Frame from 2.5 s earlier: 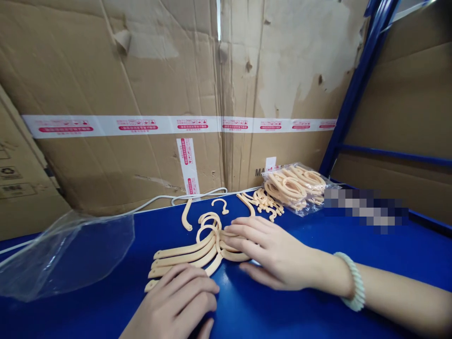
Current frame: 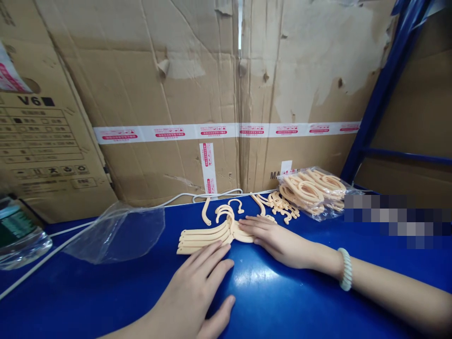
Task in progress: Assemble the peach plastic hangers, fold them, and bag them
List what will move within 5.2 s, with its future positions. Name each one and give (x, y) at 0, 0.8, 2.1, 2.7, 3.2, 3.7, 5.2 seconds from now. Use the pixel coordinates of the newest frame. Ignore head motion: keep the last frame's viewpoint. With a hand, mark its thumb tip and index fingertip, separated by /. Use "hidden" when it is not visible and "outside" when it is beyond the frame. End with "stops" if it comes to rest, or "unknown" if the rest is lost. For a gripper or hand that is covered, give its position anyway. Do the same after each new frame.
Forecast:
peach plastic hanger arm: (205, 212) (205, 212) (205, 217) (208, 210) (206, 245) (195, 269) (193, 246)
peach plastic hanger hook: (236, 202) (236, 202) (234, 202) (236, 204) (241, 223) (234, 231) (220, 231)
left hand: (225, 297)/(236, 264) (210, 251)/(212, 235) (199, 222)/(212, 219) (210, 234)/(215, 240) (219, 260)/(207, 225) (219, 262)/(212, 277) (226, 259)/(211, 255)
right hand: (255, 240)/(236, 228) (255, 240)/(242, 225) (245, 212)/(235, 211) (245, 212)/(242, 208) (234, 249)/(237, 239) (234, 251)/(234, 257) (265, 206)/(255, 213)

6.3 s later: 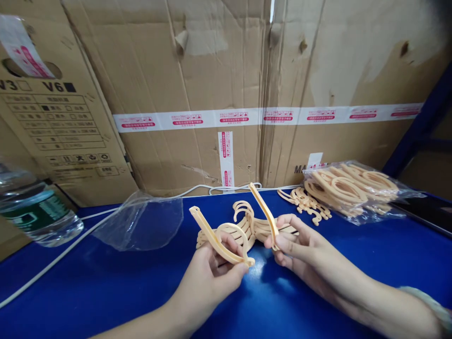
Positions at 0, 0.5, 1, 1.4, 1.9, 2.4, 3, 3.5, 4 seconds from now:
peach plastic hanger arm: (215, 243) (220, 249) (219, 248) (220, 247) (220, 247) (220, 249) (226, 258) (237, 264) (224, 267)
peach plastic hanger hook: (237, 235) (241, 255) (241, 255) (241, 254) (239, 252) (245, 237) (261, 229) (250, 228) (248, 226)
peach plastic hanger arm: (267, 214) (279, 237) (279, 238) (283, 238) (284, 240) (299, 252) (285, 250) (286, 255) (284, 254)
left hand: (252, 266)/(237, 255) (256, 279)/(247, 263) (254, 275)/(243, 266) (253, 274)/(239, 263) (257, 275)/(243, 263) (255, 274)/(237, 265) (211, 236)/(209, 249) (247, 295)/(259, 290) (245, 299)/(261, 259)
right hand: (275, 237)/(275, 226) (265, 268)/(262, 259) (264, 268)/(260, 262) (266, 269)/(261, 262) (266, 278)/(262, 268) (263, 281)/(273, 269) (301, 244)/(305, 247) (304, 242)/(306, 248) (271, 280)/(265, 229)

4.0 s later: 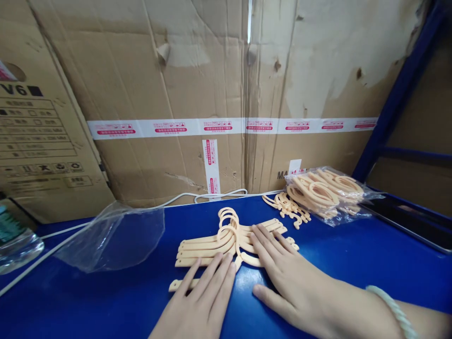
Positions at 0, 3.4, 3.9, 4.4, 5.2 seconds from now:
peach plastic hanger arm: (206, 281) (210, 235) stops
peach plastic hanger hook: (230, 234) (229, 200) stops
peach plastic hanger arm: (265, 261) (258, 228) stops
empty clear plastic bag: (117, 237) (117, 237) (117, 237) (97, 231) (125, 237)
right hand: (254, 290)/(249, 236) (263, 276)/(247, 282) (264, 279)/(248, 285) (262, 275)/(246, 284) (298, 208)/(290, 210)

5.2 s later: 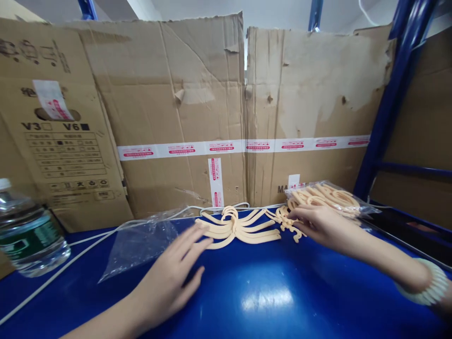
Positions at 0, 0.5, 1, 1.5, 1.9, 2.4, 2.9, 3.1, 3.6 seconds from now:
peach plastic hanger arm: (215, 245) (215, 245) (214, 256) (208, 248) stops
peach plastic hanger hook: (231, 214) (231, 214) (231, 215) (229, 205) (228, 207) (227, 208) (229, 211) (229, 211) (230, 215)
small peach plastic clip: hidden (293, 222) (299, 209) (276, 219) (273, 217) (286, 220) (284, 226) stops
left hand: (197, 264)/(215, 241) (210, 276)/(217, 244) (205, 259)/(218, 255) (200, 252)/(211, 251) stops
right hand: (294, 221)/(288, 223) (300, 232)/(299, 239) (296, 213)/(296, 215) (286, 219)/(280, 221) (277, 238)/(282, 229) (279, 233)/(281, 235) (277, 236)/(284, 240) (277, 237)/(285, 240) (275, 240)/(284, 243)

